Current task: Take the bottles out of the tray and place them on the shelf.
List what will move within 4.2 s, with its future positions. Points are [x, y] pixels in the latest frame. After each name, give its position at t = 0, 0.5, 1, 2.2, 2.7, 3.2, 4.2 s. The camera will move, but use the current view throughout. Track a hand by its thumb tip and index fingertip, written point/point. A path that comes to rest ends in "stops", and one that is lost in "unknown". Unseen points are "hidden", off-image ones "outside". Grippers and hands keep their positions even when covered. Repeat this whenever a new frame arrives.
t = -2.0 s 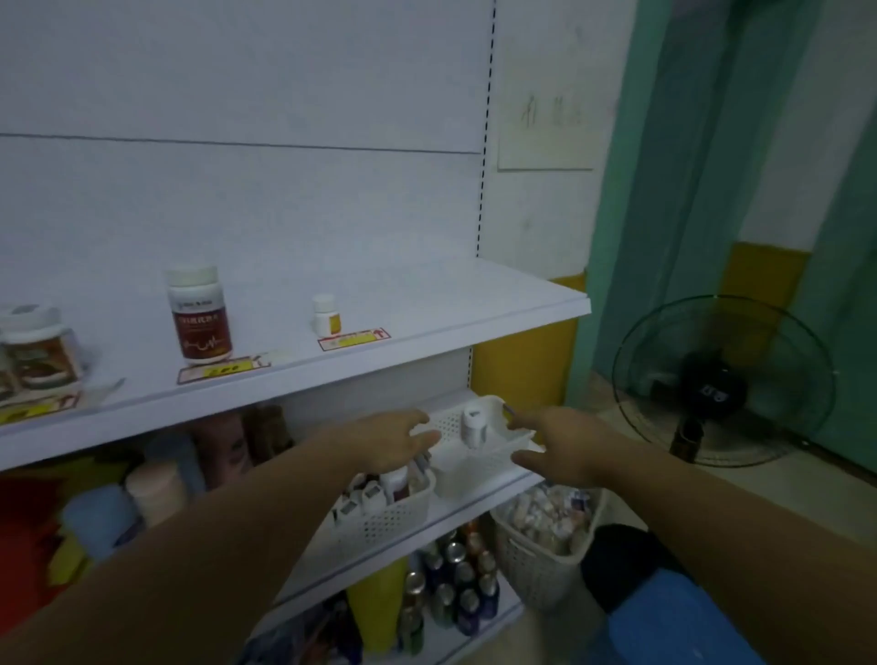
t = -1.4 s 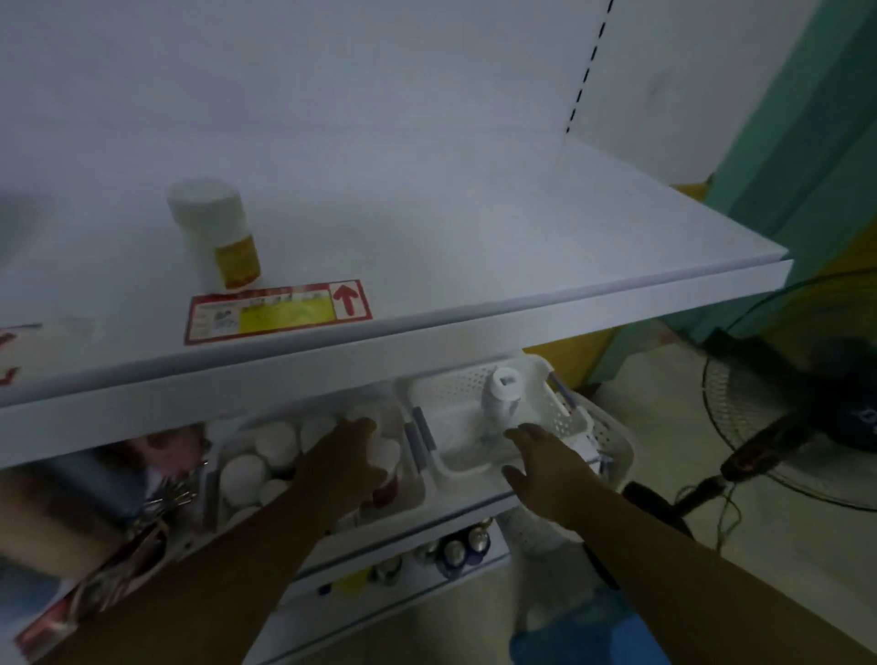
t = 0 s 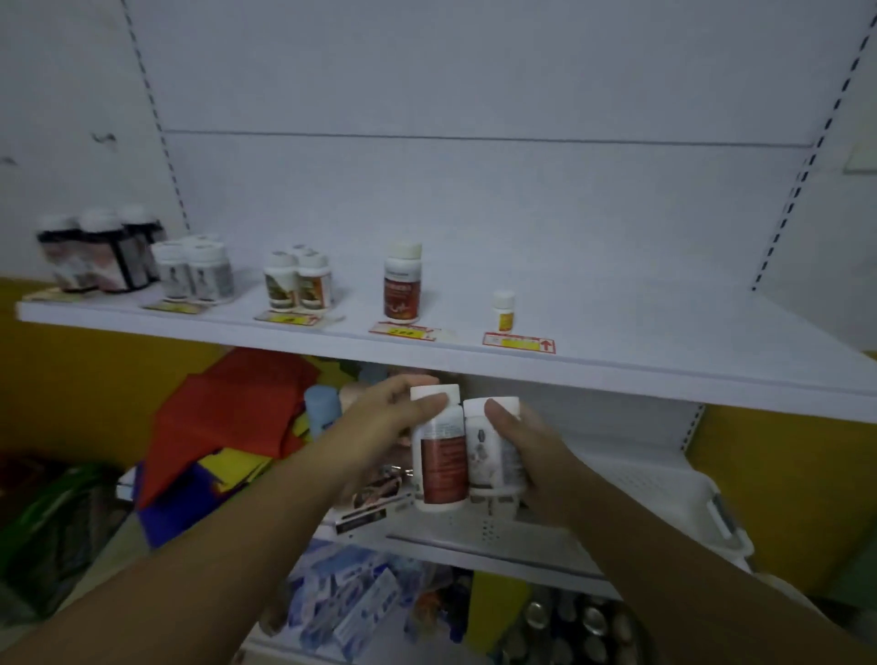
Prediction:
white bottle with red label: [440, 450] [330, 398] [408, 225] [440, 269] [436, 290] stops
wide white bottle with grey label: [493, 447] [379, 391] [463, 227] [486, 232] [486, 230] [367, 158] [194, 230]
left hand: [443, 397]/[447, 384] [324, 337]/[340, 331] [405, 175]/[397, 168] [456, 247]/[461, 240] [445, 265]/[469, 253] [372, 162]/[379, 144] [200, 207]/[212, 208]
right hand: [475, 398]/[467, 409] [370, 337]/[362, 339] [465, 188]/[445, 200] [494, 204]/[481, 223] [497, 204]/[480, 229] [372, 123]/[368, 131] [217, 246]/[231, 241]

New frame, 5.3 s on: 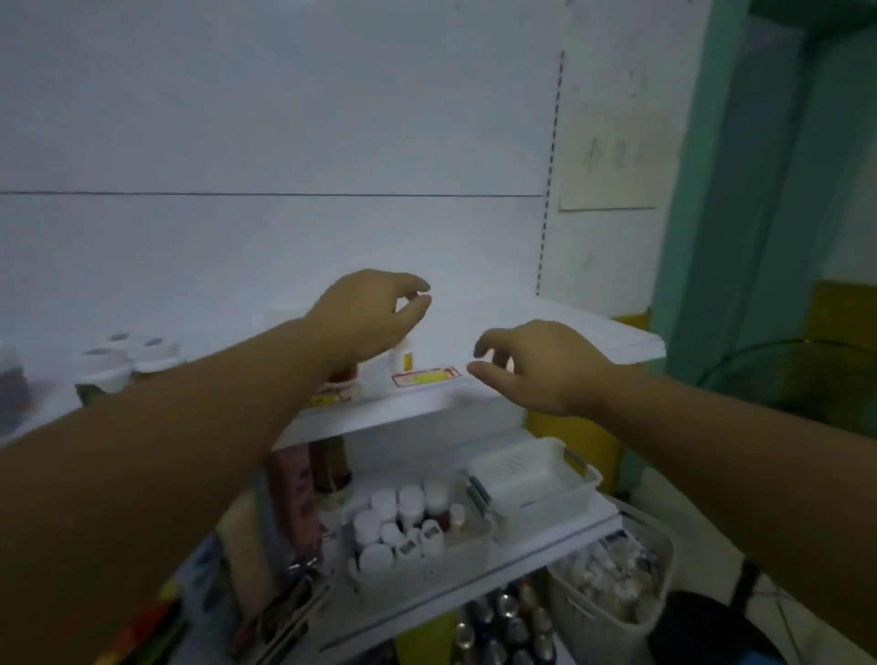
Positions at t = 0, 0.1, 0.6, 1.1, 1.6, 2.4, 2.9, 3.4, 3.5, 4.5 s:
bottle with orange and green label: hidden hidden [410, 545] [410, 534] [410, 522] [482, 511] [192, 549] outside outside [124, 324]
bottle with orange and green label: hidden hidden [433, 528] [434, 531] [445, 498] [485, 485] [268, 503] [133, 315] [152, 278] [175, 339]
left hand: [427, 292]/[429, 283] [491, 360]/[486, 370] [395, 542]/[395, 525] [408, 548]/[410, 538] [411, 518]/[402, 499] [456, 459]/[432, 443] [187, 490]/[176, 463] outside outside [143, 321]/[144, 323]
right hand: [466, 364]/[470, 353] [510, 419]/[517, 421] [468, 526]/[465, 521] [423, 533]/[428, 530] [434, 504]/[436, 490] [486, 424]/[436, 447] [244, 448]/[214, 456] [110, 259]/[122, 271] [121, 226]/[140, 241] [146, 325]/[167, 326]

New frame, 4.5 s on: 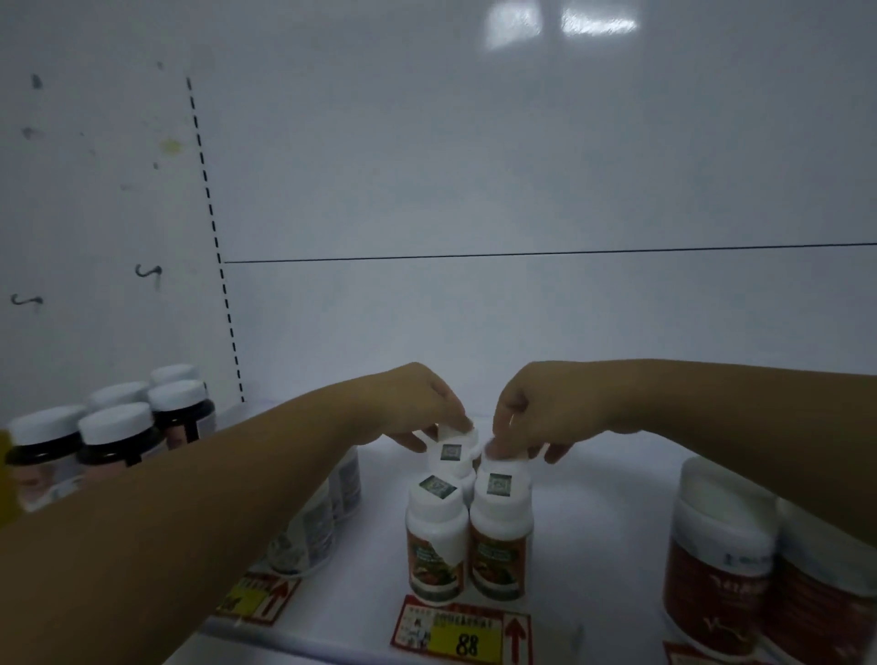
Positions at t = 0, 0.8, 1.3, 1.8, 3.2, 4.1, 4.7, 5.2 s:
bottle with orange and green label: [504, 459] [509, 476] [512, 487] stops
white bottle with red label: hidden hidden outside outside outside hidden [754, 326] [723, 449]
white bottle with red label: hidden hidden outside outside outside outside [781, 342] [668, 437]
left hand: [470, 423]/[467, 421] [612, 497]/[573, 406] outside outside outside outside [737, 228]/[730, 247] [704, 447]/[684, 432]
right hand: [482, 443]/[496, 437] [746, 657]/[682, 463] outside outside outside outside outside/[866, 267] [755, 436]/[736, 437]

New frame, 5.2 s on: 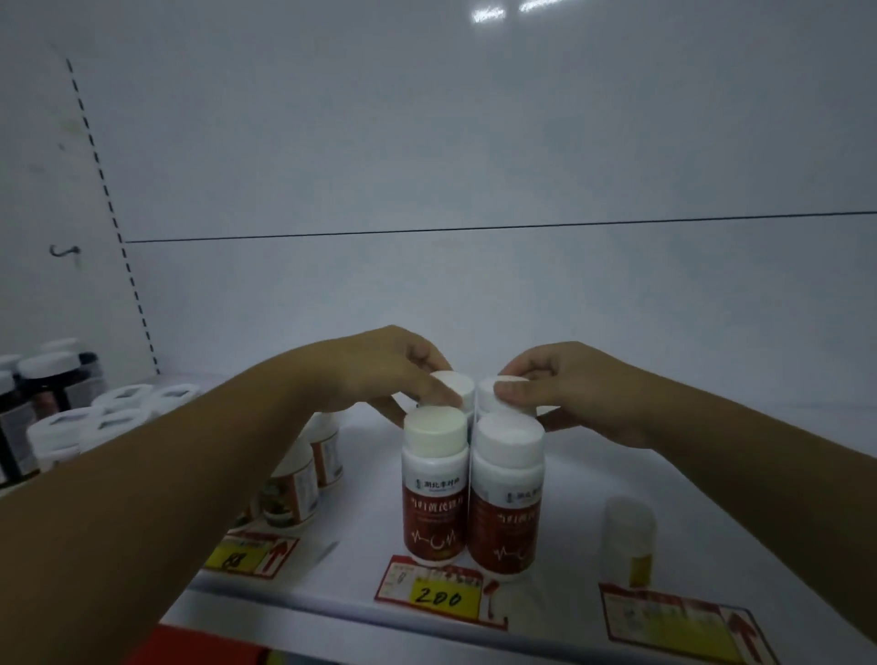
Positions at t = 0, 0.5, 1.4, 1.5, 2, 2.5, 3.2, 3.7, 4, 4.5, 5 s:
white bottle with red label: [504, 398] [509, 415] stops
small bottle with yellow label: hidden hidden hidden hidden outside outside outside outside outside [676, 446] [635, 483]
small bottle with yellow label: hidden hidden hidden hidden outside outside outside outside outside [696, 544] [659, 531]
left hand: [455, 398]/[458, 388] [465, 349]/[456, 369] outside outside outside outside outside outside outside [703, 429]/[695, 351] [646, 478]/[646, 447]
right hand: [491, 388]/[493, 390] [496, 352]/[495, 363] outside outside outside outside outside outside outside [682, 540]/[688, 498] [672, 549]/[662, 491]

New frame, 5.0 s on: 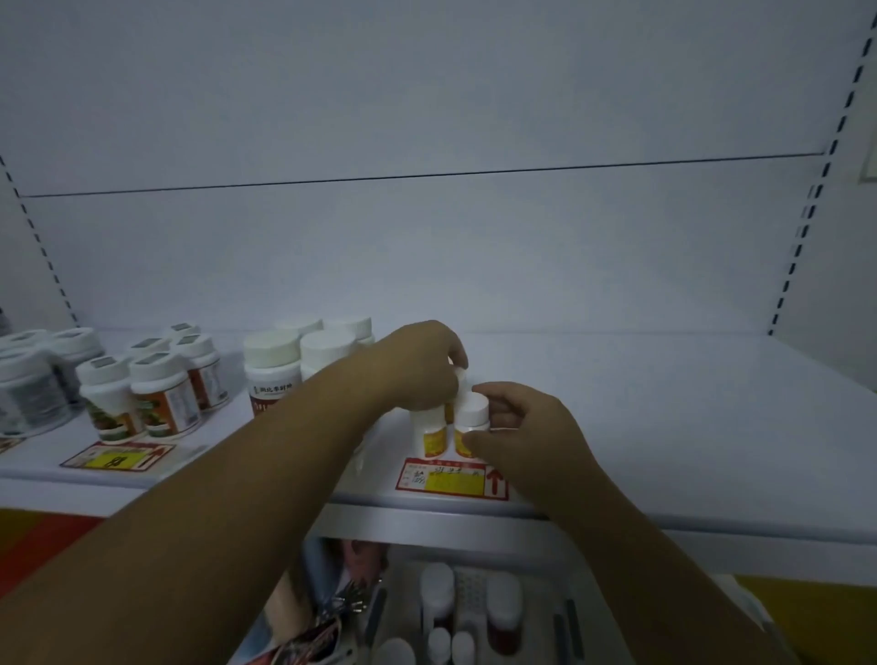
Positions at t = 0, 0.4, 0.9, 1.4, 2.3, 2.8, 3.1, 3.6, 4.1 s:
small bottle with yellow label: [438, 646] [438, 646] [438, 646] [438, 646] [438, 646] [446, 641] [421, 618] [392, 664] [402, 560]
small bottle with yellow label: [463, 649] [463, 649] [463, 649] [463, 649] [463, 649] [467, 647] [459, 638] outside [497, 557]
left hand: [453, 379]/[466, 359] [455, 427]/[436, 351] [445, 428]/[430, 368] [459, 408]/[457, 330] [414, 649]/[434, 619] [447, 634]/[446, 627] [417, 603]/[424, 585] [387, 644]/[399, 604] [387, 547]/[397, 513]
right hand: [459, 427]/[467, 389] [462, 429]/[471, 387] [468, 411]/[484, 366] [459, 464]/[492, 366] outside/[472, 626] [466, 652]/[470, 637] [449, 646]/[451, 628] outside/[431, 631] [508, 556]/[485, 491]

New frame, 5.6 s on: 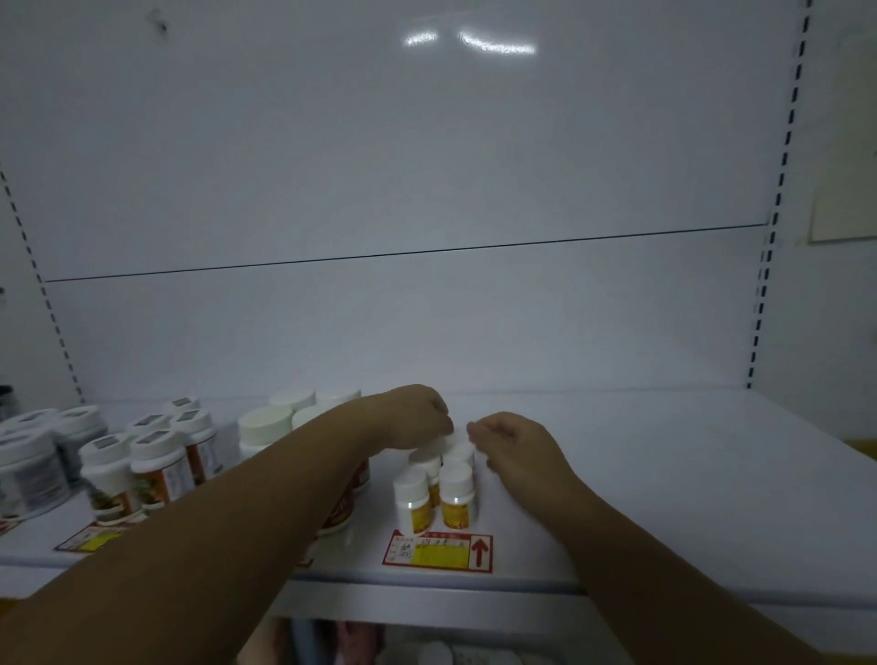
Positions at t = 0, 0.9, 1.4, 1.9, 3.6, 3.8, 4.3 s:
small bottle with yellow label: hidden hidden outside outside [467, 401] [450, 433] [373, 431]
wide white bottle with grey label: outside outside outside outside [330, 501] [331, 473] [299, 450]
left hand: [451, 421]/[444, 410] outside outside outside [320, 450]/[363, 440] [322, 440]/[361, 414] [294, 420]/[328, 397]
right hand: [469, 421]/[465, 423] outside outside outside [478, 406]/[478, 376] [469, 438]/[461, 423] [342, 341]/[321, 357]

